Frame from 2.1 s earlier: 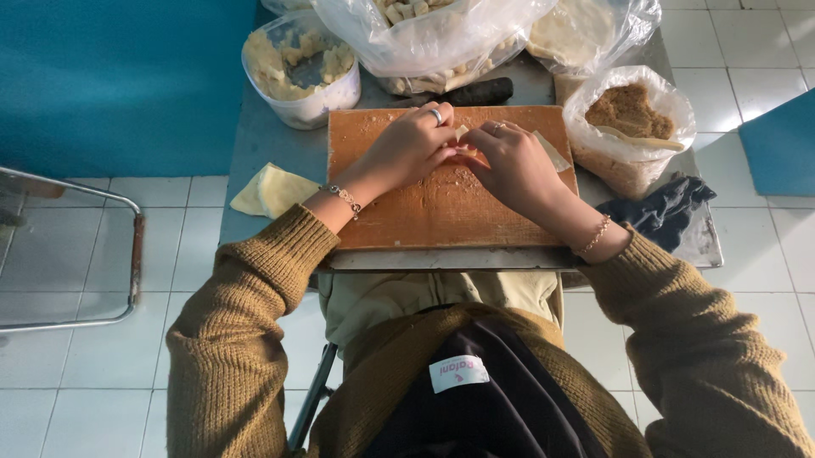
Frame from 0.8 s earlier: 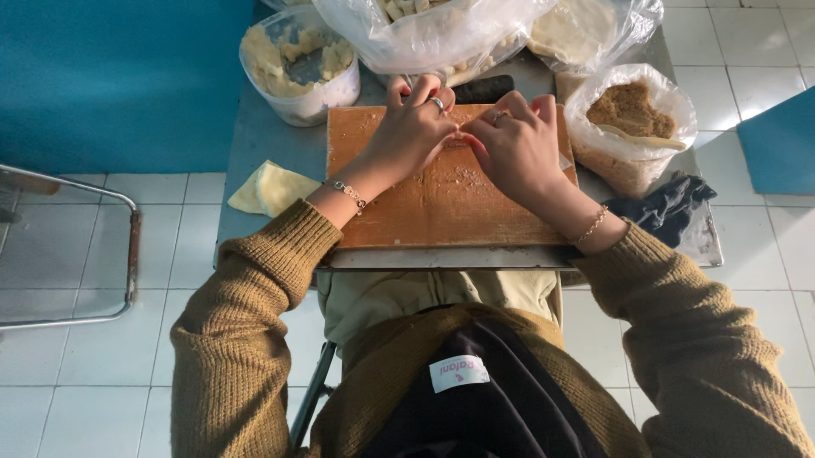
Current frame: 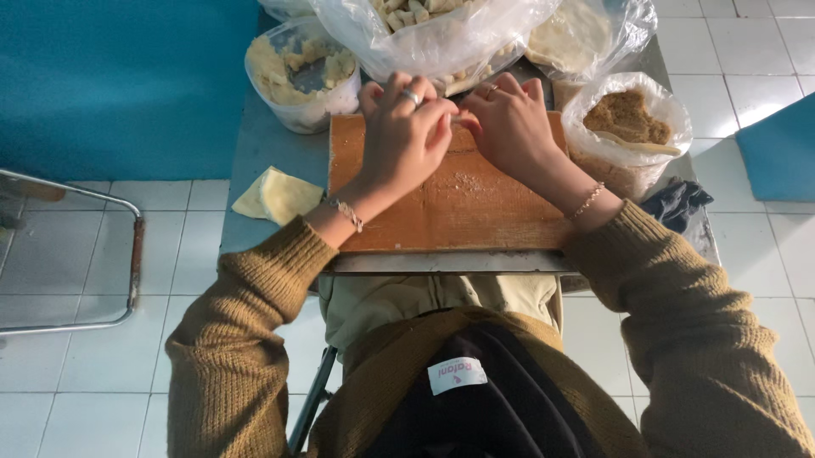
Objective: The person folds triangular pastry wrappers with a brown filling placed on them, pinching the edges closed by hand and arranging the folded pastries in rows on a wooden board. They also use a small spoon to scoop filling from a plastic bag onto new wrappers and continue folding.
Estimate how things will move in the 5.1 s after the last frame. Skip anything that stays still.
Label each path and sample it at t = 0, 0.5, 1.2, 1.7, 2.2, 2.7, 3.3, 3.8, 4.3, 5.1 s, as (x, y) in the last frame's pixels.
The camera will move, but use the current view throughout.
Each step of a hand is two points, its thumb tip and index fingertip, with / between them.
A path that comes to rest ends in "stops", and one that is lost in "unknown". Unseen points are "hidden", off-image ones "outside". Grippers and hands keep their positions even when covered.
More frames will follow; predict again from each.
small filled pastry wrapper: (549, 162) (549, 162) (535, 157) (542, 159) (542, 158) (533, 161) (537, 151) (533, 156) (535, 149) (537, 144)
left hand: (446, 122)/(449, 117) (499, 165)/(485, 165) (510, 149)/(509, 147) (533, 146)/(534, 138) (537, 159)/(546, 149) (519, 175)/(538, 148) (527, 158)/(518, 154) (528, 154)/(523, 145) (523, 155)/(509, 155) (521, 142)/(515, 144)

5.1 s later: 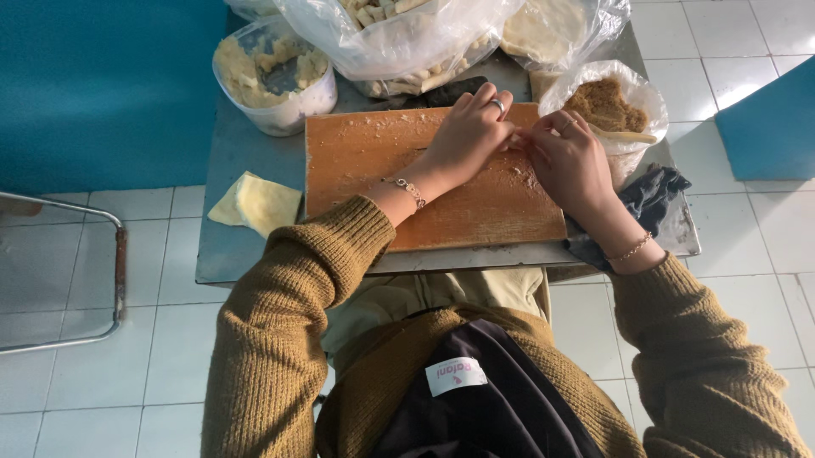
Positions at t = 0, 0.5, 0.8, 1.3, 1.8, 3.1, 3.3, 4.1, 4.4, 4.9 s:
small filled pastry wrapper: (516, 136) (512, 133) (506, 127) (480, 145) hidden hidden hidden hidden hidden hidden
stack of triangular pastry wrappers: (267, 204) (267, 204) (267, 204) (278, 206) (278, 202) (411, 191) (420, 200) (426, 200) (424, 201) (418, 208)
left hand: (503, 134)/(497, 136) (498, 134)/(494, 135) (488, 124)/(497, 106) (267, 188)/(253, 164) (277, 198)/(256, 169) (425, 221)/(415, 204) (436, 229)/(424, 211) (440, 242)/(439, 227) (443, 245)/(435, 235) (446, 252)/(435, 242)
right hand: (522, 148)/(523, 136) (522, 142)/(520, 135) (514, 136)/(517, 131) (480, 146)/(485, 129) unknown

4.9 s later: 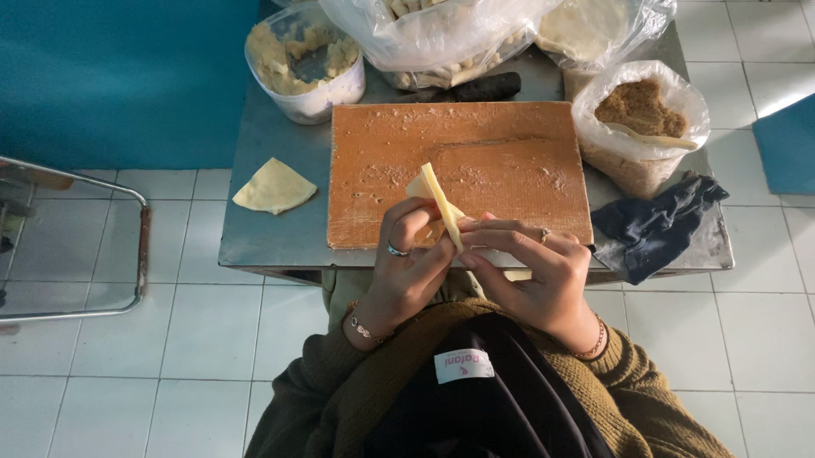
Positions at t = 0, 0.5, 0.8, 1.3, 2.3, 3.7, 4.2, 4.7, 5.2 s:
stack of triangular pastry wrappers: (439, 204) (439, 206) (439, 206) (438, 208) (457, 213) (431, 217) (439, 215) (474, 223) (461, 205)
thin triangular pastry wrapper: hidden hidden hidden hidden (475, 223) (608, 171) (556, 197) stops
left hand: (464, 250)/(454, 239) (457, 250)/(449, 244) (459, 253)/(452, 244) (459, 248)/(451, 247) (437, 229)/(449, 236) (403, 215)/(413, 226) (429, 215)/(434, 223) (464, 237)/(449, 197) (458, 231)/(451, 226)
right hand: (464, 250)/(469, 234) (465, 253)/(466, 239) (463, 257)/(466, 239) (466, 250)/(468, 240) (491, 215)/(487, 212) (587, 177)/(617, 142) (469, 247)/(471, 207) (488, 215)/(486, 211) (481, 216)/(476, 202)

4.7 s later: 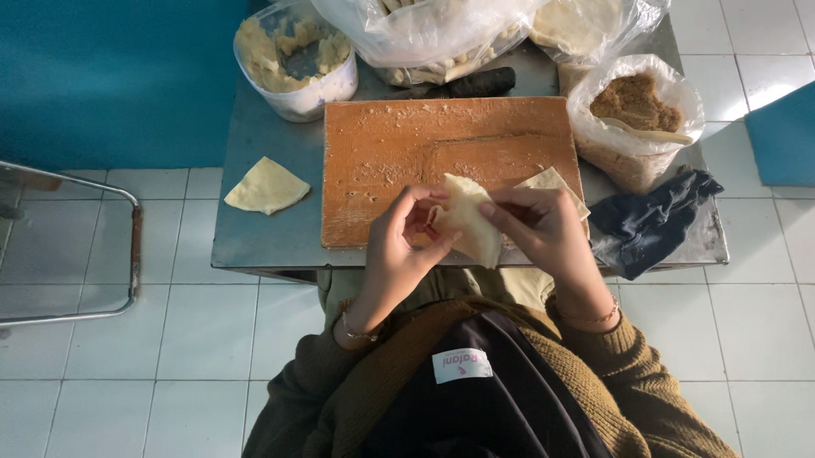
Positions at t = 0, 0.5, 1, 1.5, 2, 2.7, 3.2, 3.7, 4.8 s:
stack of triangular pastry wrappers: (470, 220) (457, 202) (475, 196) (488, 189) (495, 179) (463, 195) (469, 207) (470, 210) (466, 203)
left hand: (460, 234)/(445, 194) (454, 228)/(447, 223) (447, 229)/(442, 212) unknown
right hand: (484, 211)/(482, 208) (477, 212)/(471, 199) (506, 191)/(492, 189) (519, 187)/(507, 183) (523, 182)/(510, 181) (460, 235)/(468, 216) (470, 239)/(469, 224) (466, 249)/(470, 227) (459, 238)/(461, 222)

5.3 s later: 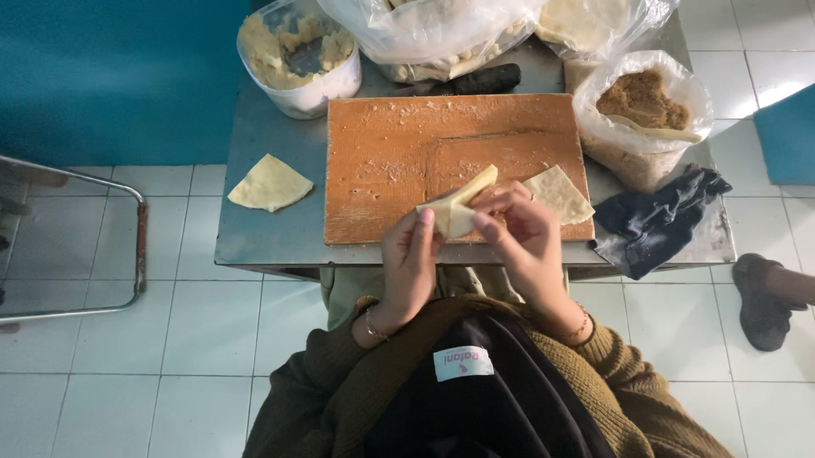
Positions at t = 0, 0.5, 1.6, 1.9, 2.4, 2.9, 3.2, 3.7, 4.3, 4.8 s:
stack of triangular pastry wrappers: (460, 202) (444, 200) (394, 188) (400, 183) (437, 199) (437, 209) (439, 212) (414, 209) (321, 183) (341, 174)
thin triangular pastry wrapper: (462, 221) (492, 198) (476, 205) (463, 197) (476, 188) stops
thin triangular pastry wrapper: hidden hidden hidden hidden hidden hidden (448, 207) (492, 174) (406, 185) (390, 192)
left hand: (425, 214)/(449, 200) (399, 204)/(428, 201) (353, 183)/(368, 191) (382, 192)/(390, 205) (438, 219)/(431, 217) (454, 235)/(438, 218) (434, 221)/(428, 218) (379, 206)/(381, 193) (296, 193)/(286, 175) (325, 191)/(321, 181)
right hand: (478, 222)/(478, 215) (540, 176)/(531, 179) (465, 194)/(471, 195) (449, 207)/(460, 188) (456, 218)/(451, 208) (454, 227)/(453, 217) (465, 213)/(465, 203) (542, 152)/(526, 147) (401, 202)/(402, 197) (425, 189)/(418, 178)

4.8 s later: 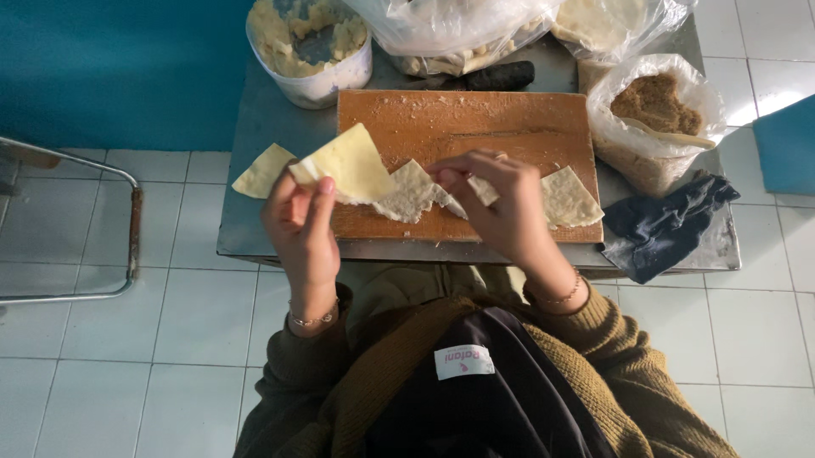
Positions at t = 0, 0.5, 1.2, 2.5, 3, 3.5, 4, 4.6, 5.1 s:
stack of triangular pastry wrappers: (346, 167) (422, 179) (390, 184) (450, 184) (453, 185) (464, 194) (447, 195) (391, 183) (382, 178)
thin triangular pastry wrapper: hidden hidden (514, 151) (542, 132) stops
thin triangular pastry wrapper: hidden hidden hidden hidden hidden hidden (474, 195) (595, 129) (465, 125)
left hand: (330, 184)/(326, 173) (418, 205)/(426, 195) (343, 187)/(349, 167) (444, 213)/(449, 204) (447, 221)/(452, 200) (447, 230)/(447, 211) (423, 210)/(429, 203) (358, 187)/(359, 187) (378, 174)/(369, 183)
right hand: (432, 185)/(425, 174) (432, 212)/(434, 191) (547, 136)/(526, 123) (469, 210)/(469, 196) (462, 222)/(463, 200) (468, 212)/(465, 212) (503, 185)/(493, 186) (625, 112)/(603, 112) (446, 127)/(454, 125)

